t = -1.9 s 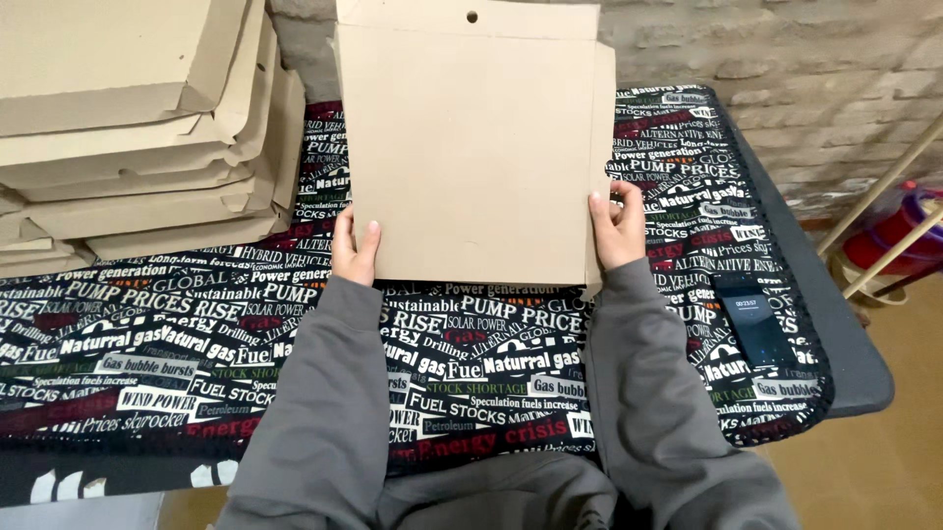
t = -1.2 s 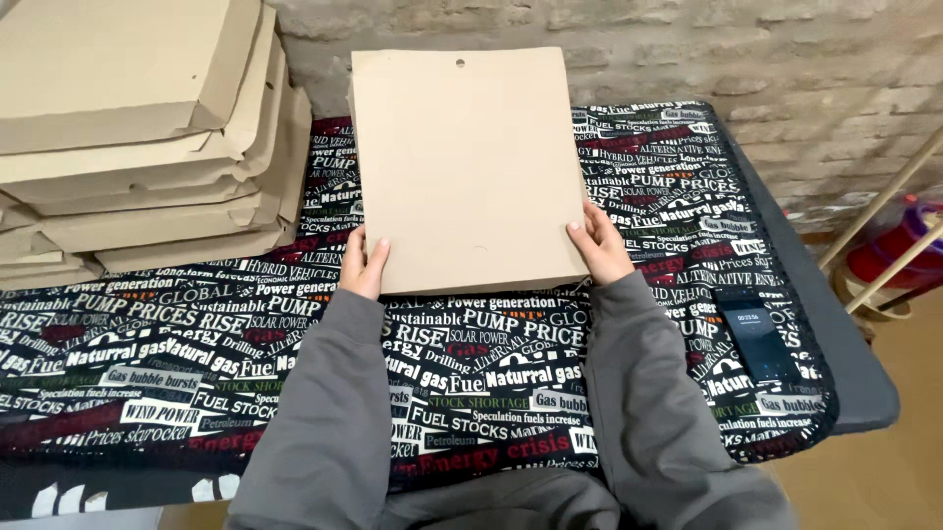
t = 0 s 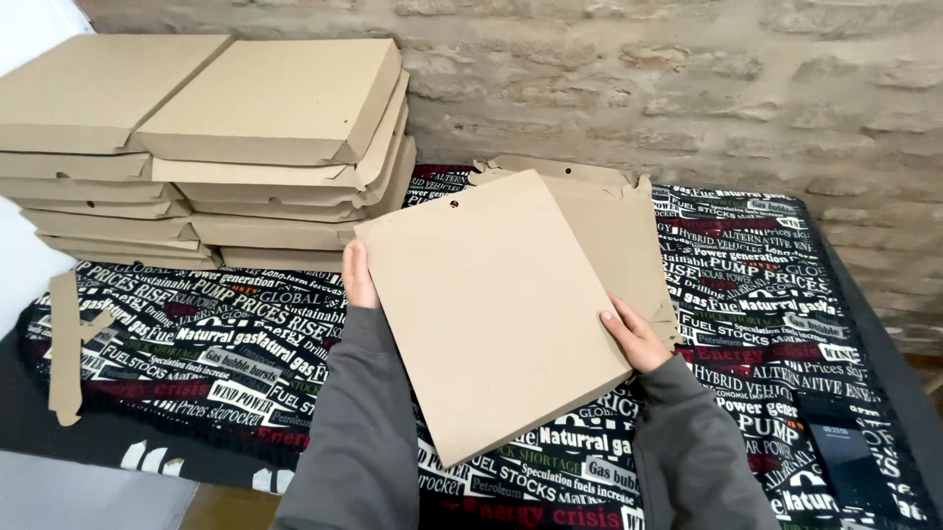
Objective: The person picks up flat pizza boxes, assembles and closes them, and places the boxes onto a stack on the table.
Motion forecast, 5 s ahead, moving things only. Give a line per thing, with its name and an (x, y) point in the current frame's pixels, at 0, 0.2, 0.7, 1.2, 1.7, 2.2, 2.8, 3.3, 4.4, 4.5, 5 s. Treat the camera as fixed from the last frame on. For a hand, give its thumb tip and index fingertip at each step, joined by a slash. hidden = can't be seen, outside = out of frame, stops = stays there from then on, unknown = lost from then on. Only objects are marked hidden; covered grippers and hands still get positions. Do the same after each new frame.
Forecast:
closed brown cardboard pizza box: (494, 314) (497, 319) (516, 320) (549, 287) (357, 123) (109, 114) (81, 85) (35, 47) (133, 67) stops
plain brown cardboard pizza box half: (611, 243) (611, 243) (611, 243) (611, 243) (611, 243) (611, 243) (611, 243) (611, 243) (569, 251) (569, 249) (547, 285)
left hand: (361, 245)/(366, 236) (359, 247)/(363, 232) (394, 242)/(396, 239) (389, 232)/(382, 227) (146, 117)/(157, 128) outside (164, 191)/(120, 160) (126, 123)/(104, 108) (447, 299)/(464, 276) (442, 299)/(459, 272) (431, 311)/(450, 293)
right hand: (601, 313)/(598, 291) (601, 314)/(597, 291) (620, 308)/(616, 291) (709, 304)/(696, 245) (541, 105)/(534, 71) (286, 106)/(273, 74) (276, 92)/(258, 66) (390, 110)/(374, 70) (578, 323)/(567, 310) (586, 321)/(569, 304) (644, 299)/(644, 300)

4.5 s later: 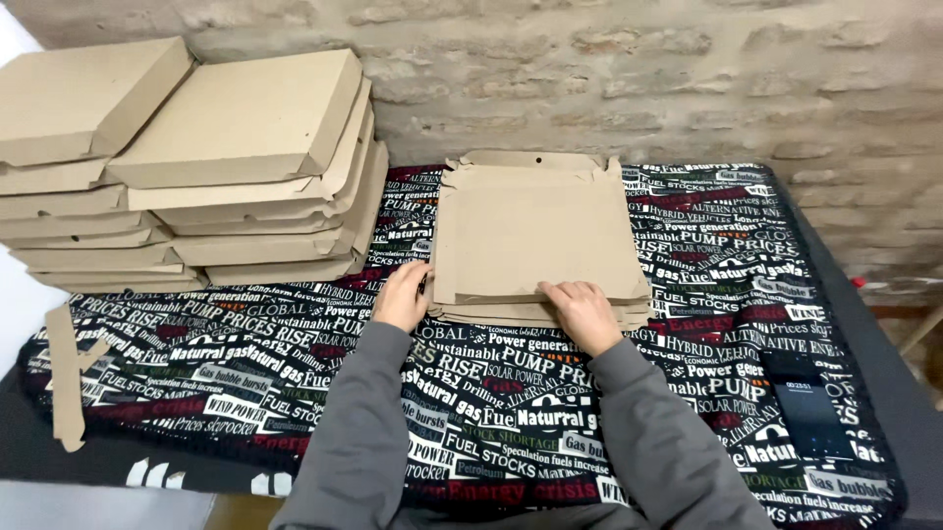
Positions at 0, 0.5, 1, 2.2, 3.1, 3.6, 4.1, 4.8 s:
plain brown cardboard pizza box half: (538, 236) (520, 273) (528, 257) (535, 238) (559, 268) (567, 288) (573, 292) (552, 245)
left hand: (419, 296)/(434, 268) (411, 308)/(428, 290) (424, 307)/(425, 301) (479, 306)/(478, 292) (437, 306)/(437, 296) (440, 314)/(442, 303) (441, 314)/(442, 304) (461, 303)/(463, 294)
right hand: (560, 303)/(543, 289) (613, 277)/(612, 278) (553, 333)/(540, 327) (591, 312)/(574, 302) (686, 241)/(657, 236) (717, 257)/(701, 237) (723, 257)/(702, 243) (632, 273)/(640, 258)

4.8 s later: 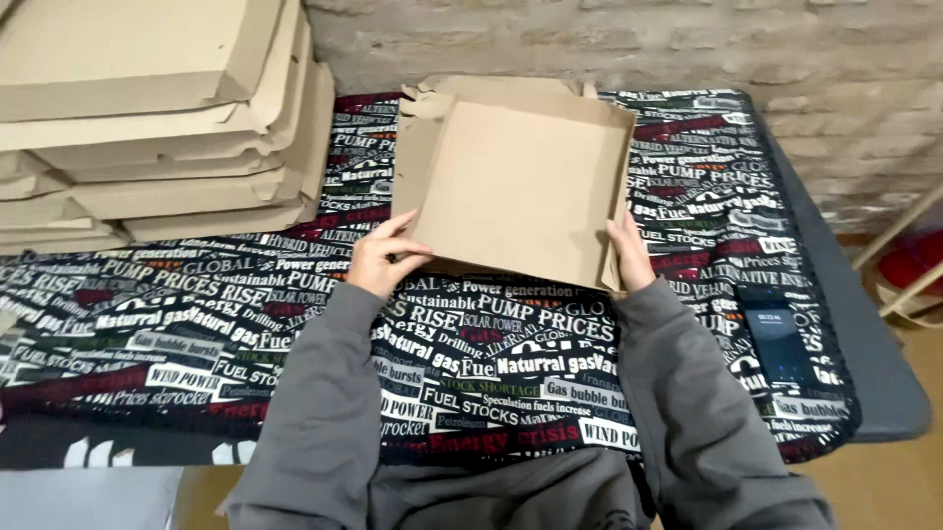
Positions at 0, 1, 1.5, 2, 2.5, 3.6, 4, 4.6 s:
plain brown cardboard pizza box half: (526, 188) (501, 259) (507, 263) (506, 274) stops
left hand: (428, 256)/(430, 247) (349, 206)/(351, 205) (358, 213)/(355, 206) (342, 201)/(348, 219) (338, 200)/(347, 219) (340, 201)/(345, 219) (338, 198)/(347, 218) (352, 206)/(348, 225)
right hand: (610, 217)/(618, 201) (614, 244)/(595, 222) (616, 243)/(591, 228) (620, 238)/(589, 225) (624, 235)/(588, 223) (634, 227)/(586, 219) (638, 223)/(585, 216) (653, 220)/(591, 212)

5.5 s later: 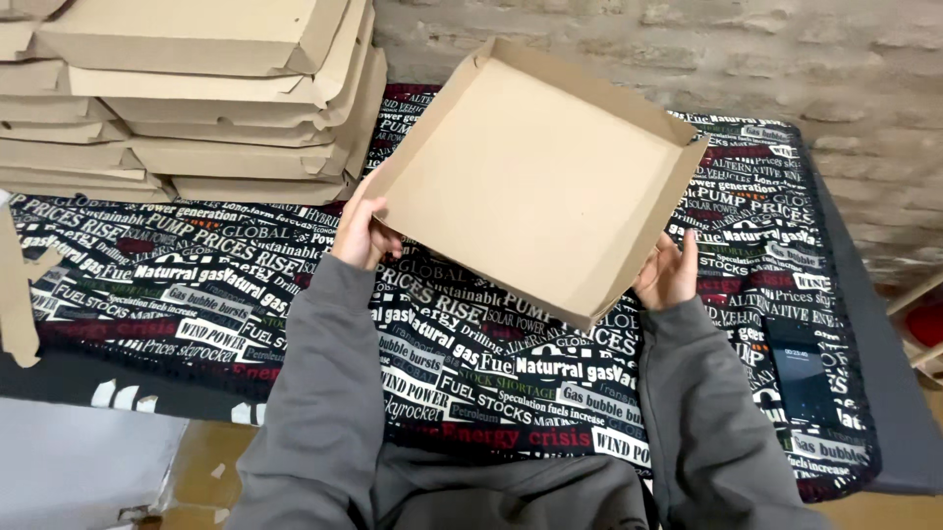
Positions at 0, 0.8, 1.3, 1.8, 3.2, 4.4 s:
plain brown cardboard pizza box half: (533, 184) (193, 3) (197, 22) stops
brown cardboard pizza box half with finger hole: (535, 134) (535, 134) (535, 134) (548, 187) (548, 197) (571, 257)
left hand: (385, 196)/(385, 162) (7, 29)/(16, 47) (412, 218)/(412, 196) (432, 237)/(432, 239) (468, 267)/(471, 247) (433, 277)/(435, 265)
right hand: (691, 234)/(646, 227) (620, 247)/(612, 232) (586, 274)/(596, 239) (587, 276)/(591, 249) (590, 261)/(590, 255) (723, 216)/(710, 214)

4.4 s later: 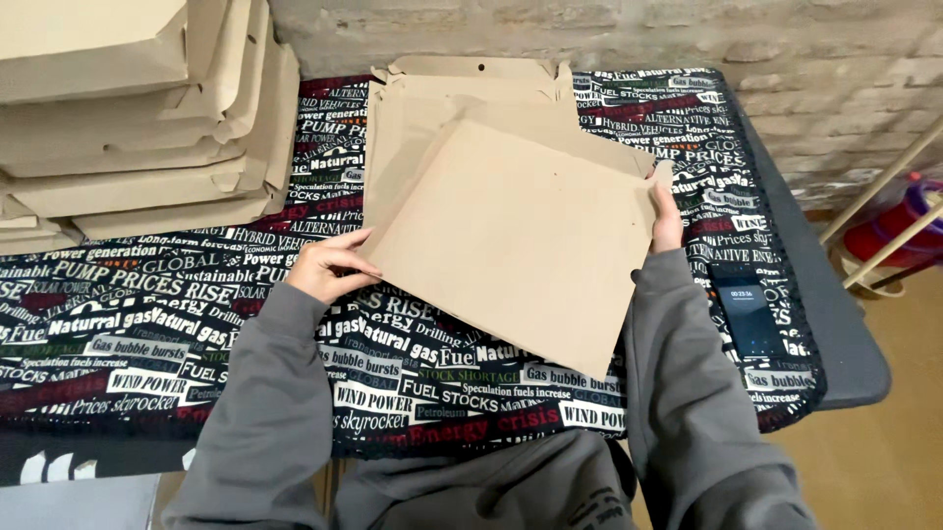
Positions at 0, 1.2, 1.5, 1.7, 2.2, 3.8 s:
brown cardboard pizza box half with finger hole: (513, 236) (499, 193) (491, 230) (482, 263) (491, 275) (495, 292)
left hand: (377, 279)/(376, 266) (399, 269)/(395, 247) (309, 213)/(320, 202) (301, 212)/(307, 197) (332, 226)/(326, 206) (346, 249)/(350, 211)
right hand: (655, 170)/(644, 169) (584, 203)/(600, 178) (595, 210)/(592, 193) (597, 215)/(589, 209) (598, 220)/(590, 216) (608, 219)/(580, 203)

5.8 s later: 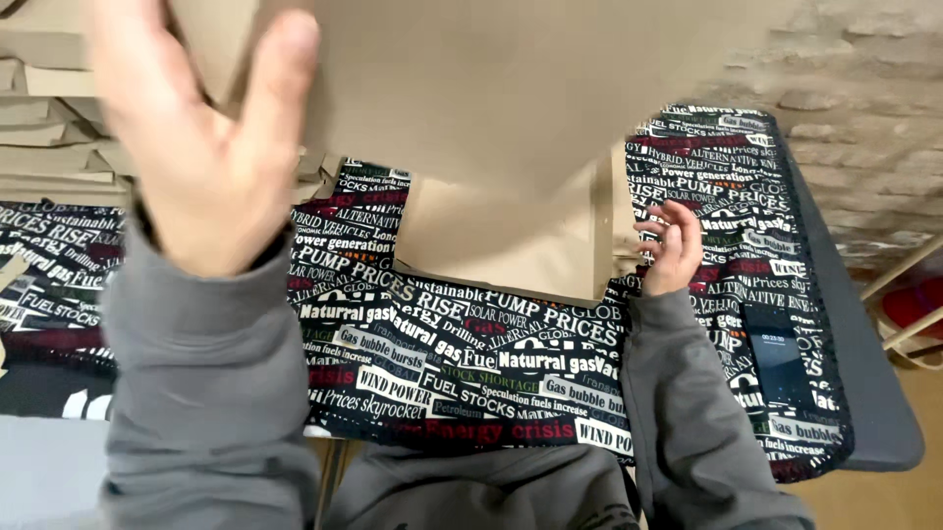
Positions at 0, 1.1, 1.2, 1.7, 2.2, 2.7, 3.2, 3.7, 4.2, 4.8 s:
plain brown cardboard pizza box half: hidden (514, 202) (516, 200) (518, 183) (520, 205) (518, 175) (520, 197) (489, 217) (452, 258) (460, 278)
right hand: (678, 220)/(668, 203) (605, 241)/(611, 244) (606, 238)/(612, 240) (619, 231)/(618, 224) (609, 234)/(620, 227) (617, 228)/(628, 217) (616, 229)/(626, 220) (612, 231)/(609, 216) (586, 244)/(578, 225) (578, 250)/(570, 230)

